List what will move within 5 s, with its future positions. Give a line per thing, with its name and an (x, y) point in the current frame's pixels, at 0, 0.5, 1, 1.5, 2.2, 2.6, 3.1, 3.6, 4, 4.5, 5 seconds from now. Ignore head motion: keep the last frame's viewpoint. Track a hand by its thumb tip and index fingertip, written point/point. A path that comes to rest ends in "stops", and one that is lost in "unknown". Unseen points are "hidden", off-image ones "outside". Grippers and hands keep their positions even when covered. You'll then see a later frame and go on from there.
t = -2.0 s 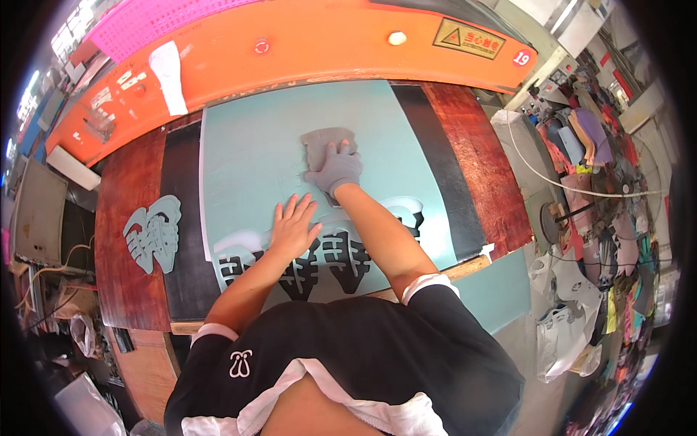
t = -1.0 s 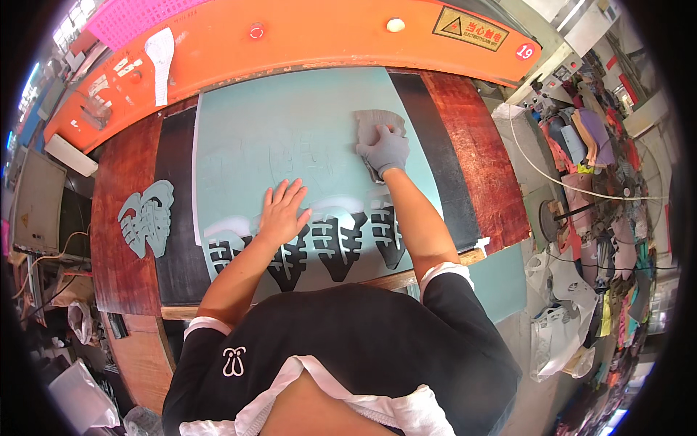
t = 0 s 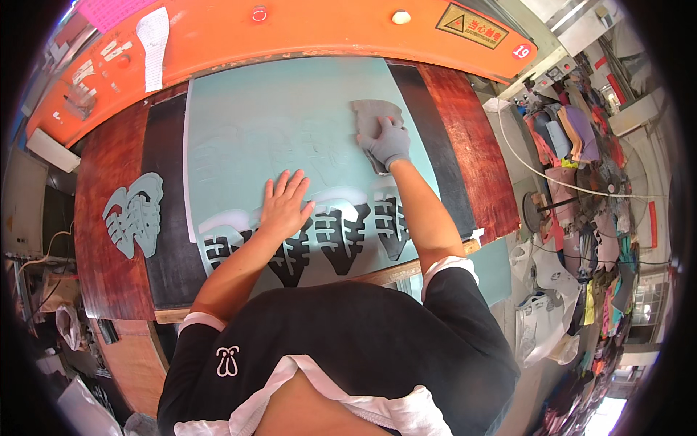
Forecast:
grey metal cutting die: (378, 130) (373, 134) (373, 134) (373, 134) (373, 134) (373, 134) (408, 207) (417, 242) (486, 278) (502, 306) (502, 306)
large teal sheet with cut-outs: (305, 167) (305, 167) (309, 170) (307, 214) (324, 222) (334, 261) (335, 321) (337, 313) (339, 310) (340, 322) (353, 339)
red wooden sliding table with black mat: (303, 180) (305, 184) (299, 175) (295, 205) (296, 191) (300, 205) (302, 241) (293, 233) stops
left hand: (311, 204)/(305, 180) (309, 203)/(304, 193) (300, 262)/(288, 261) (293, 262)/(284, 268) (280, 260)/(273, 264) (305, 317)/(298, 317) (338, 386)/(333, 383) (317, 355)/(306, 345) (313, 352)/(302, 342) (258, 377)/(235, 376) (234, 394)/(241, 395)
right hand: (362, 139)/(382, 122) (389, 258)/(397, 260) (379, 241)/(385, 244) (422, 183)/(416, 187) (379, 237)/(386, 235) (398, 291)/(406, 291) (399, 263)/(425, 234) (415, 259)/(434, 228) (471, 269)/(488, 249) (459, 316)/(467, 302) (482, 311)/(482, 307)

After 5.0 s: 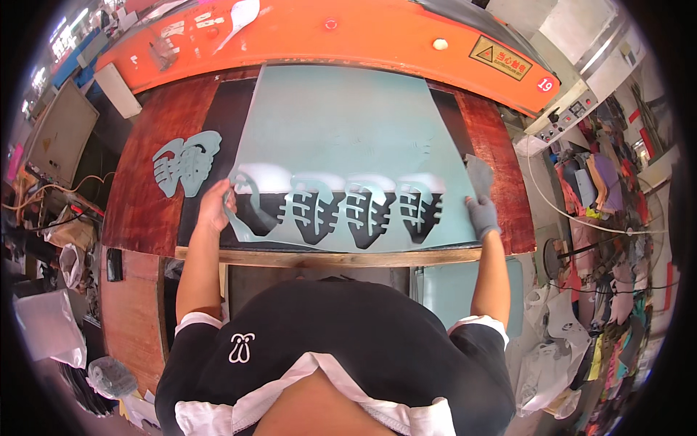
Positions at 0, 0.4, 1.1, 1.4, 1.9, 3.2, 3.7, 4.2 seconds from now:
large teal sheet with cut-outs: (348, 158) (333, 176) (328, 148) (324, 138) (320, 134) (337, 134) stops
bunch of teal cut-out pieces: hidden hidden (259, 163) (259, 162) (259, 163) (310, 150) (314, 154) (321, 134)
left hand: (226, 181)/(231, 186) (225, 225)/(231, 224) (255, 190)/(267, 183) (260, 190)/(272, 179) (253, 187)/(268, 180) (311, 201)/(320, 202) (309, 194)/(324, 204) (308, 190)/(327, 198)
right hand: (467, 201)/(468, 205) (457, 247)/(467, 243) (265, 190)/(264, 165) (271, 177)/(268, 164) (272, 169)/(269, 161) (320, 164)/(317, 162) (319, 158)/(311, 162) (340, 126)/(345, 134)

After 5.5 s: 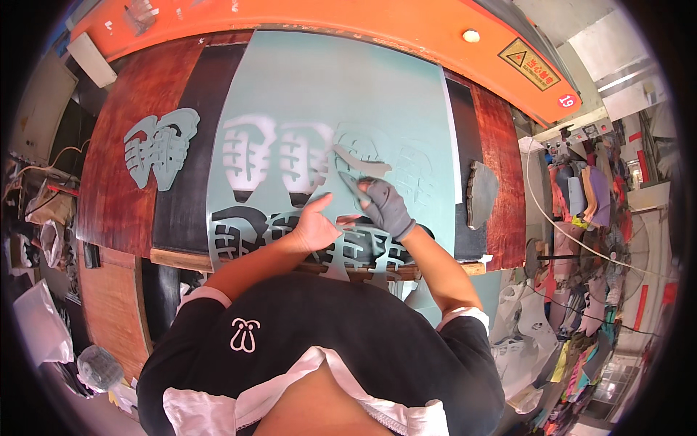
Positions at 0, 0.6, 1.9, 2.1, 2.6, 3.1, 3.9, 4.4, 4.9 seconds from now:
bunch of teal cut-out pieces: (359, 166) (401, 101) (420, 161) (418, 164) (418, 168) (445, 102) (460, 124) (428, 106) (234, 73)
left hand: (330, 193)/(348, 194) (329, 201)/(347, 203) (390, 212)/(400, 218) (398, 203)/(406, 207) (410, 205)/(422, 210) (391, 199)/(391, 174) (394, 165)/(375, 127) (315, 200)/(317, 182) (222, 240)/(219, 229)
right hand: (364, 203)/(363, 184) (437, 82)/(431, 89) (419, 177)/(418, 169) (418, 182)/(416, 172) (417, 192)/(416, 175) (471, 97)/(461, 99) (503, 93)/(483, 88) (472, 79)/(454, 83) (252, 21)/(248, 33)

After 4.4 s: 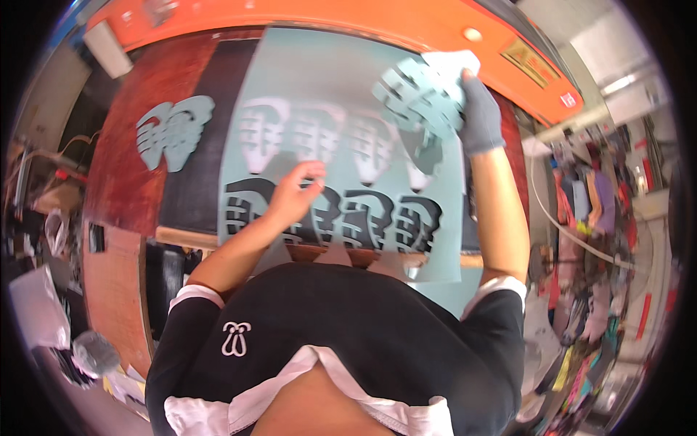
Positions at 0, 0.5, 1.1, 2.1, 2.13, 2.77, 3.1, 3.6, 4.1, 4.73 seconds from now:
bunch of teal cut-out pieces: (425, 98) (252, 66) (146, 65) (149, 129) stops
left hand: (321, 184)/(323, 168) (231, 220)/(229, 209) (225, 226)/(221, 221) (228, 231)/(226, 225) (228, 231)/(225, 225) (218, 221)/(210, 207) (234, 243)/(240, 244) (237, 270)/(233, 279) (240, 278)/(233, 280) (270, 154)/(264, 129)
right hand: (465, 74)/(449, 78) (268, 21)/(264, 31) (146, 26)/(147, 33) (160, 160)/(152, 149) (160, 159)/(152, 148) (444, 209)/(459, 206) (459, 226)/(467, 229) (443, 274)/(442, 277) (442, 285)/(447, 285) (430, 172)/(445, 161)

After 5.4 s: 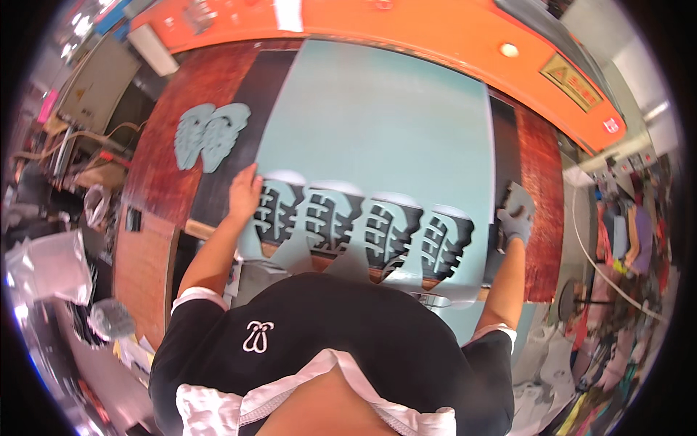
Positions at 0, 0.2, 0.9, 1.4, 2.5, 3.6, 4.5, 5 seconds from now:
grey metal cutting die: (515, 213) (517, 213) (311, 125) (298, 122) (346, 136) stops
large teal sheet with cut-outs: (376, 169) (371, 165) (362, 153) (365, 154) (366, 162) (367, 215) (356, 240) (338, 303)
red wooden sliding table with black mat: (359, 163) (359, 163) (359, 163) (359, 163) (347, 160) (349, 181) (326, 221) (287, 298)
left hand: (258, 176)/(253, 161) (261, 185)/(258, 169) (268, 190)/(270, 175) (270, 190)/(274, 175) (251, 232)/(249, 210) (247, 202)/(244, 210) (250, 237)/(245, 243) (254, 321)/(250, 328)
right hand: (500, 213)/(526, 206) (507, 210)/(526, 202) (311, 131)/(340, 109) (298, 128)/(328, 110) (386, 263)/(389, 261) (496, 228)/(494, 225) (484, 272)/(482, 271) (449, 339)/(464, 337)

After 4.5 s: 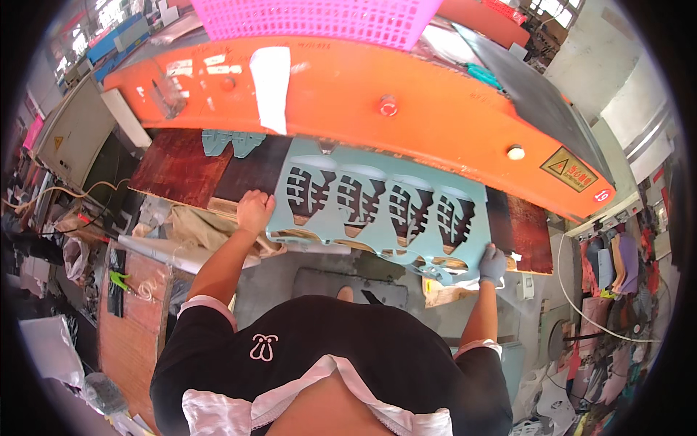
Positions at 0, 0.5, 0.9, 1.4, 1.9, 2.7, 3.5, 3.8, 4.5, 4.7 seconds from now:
grey metal cutting die: (344, 179) (344, 179) (319, 219) (346, 221) (371, 239) (351, 251) stops
large teal sheet with cut-outs: (381, 202) (366, 261) (366, 261) (363, 272) (362, 283) (361, 293) (362, 323) (358, 319) (357, 324) (354, 352)
red wooden sliding table with black mat: (348, 196) (306, 250) (282, 280) (282, 280) (282, 280) (293, 301) (342, 334) (346, 365) (334, 392) (319, 417)
left hand: (272, 198)/(264, 206) (253, 295)/(246, 304) (256, 283)/(251, 273) (278, 274)/(273, 253) (274, 274)/(270, 253) (242, 347)/(235, 350) (233, 319)/(228, 326) (232, 318)/(227, 326) (237, 353)/(229, 360) (239, 392)/(232, 399)
right hand: (492, 246)/(489, 252) (478, 308)/(493, 304) (286, 245)/(313, 216) (307, 238)/(335, 213) (330, 261)/(357, 243) (392, 376)/(401, 372) (514, 311)/(508, 303) (475, 334)/(476, 332) (478, 361)/(475, 360) (475, 394)/(473, 392)

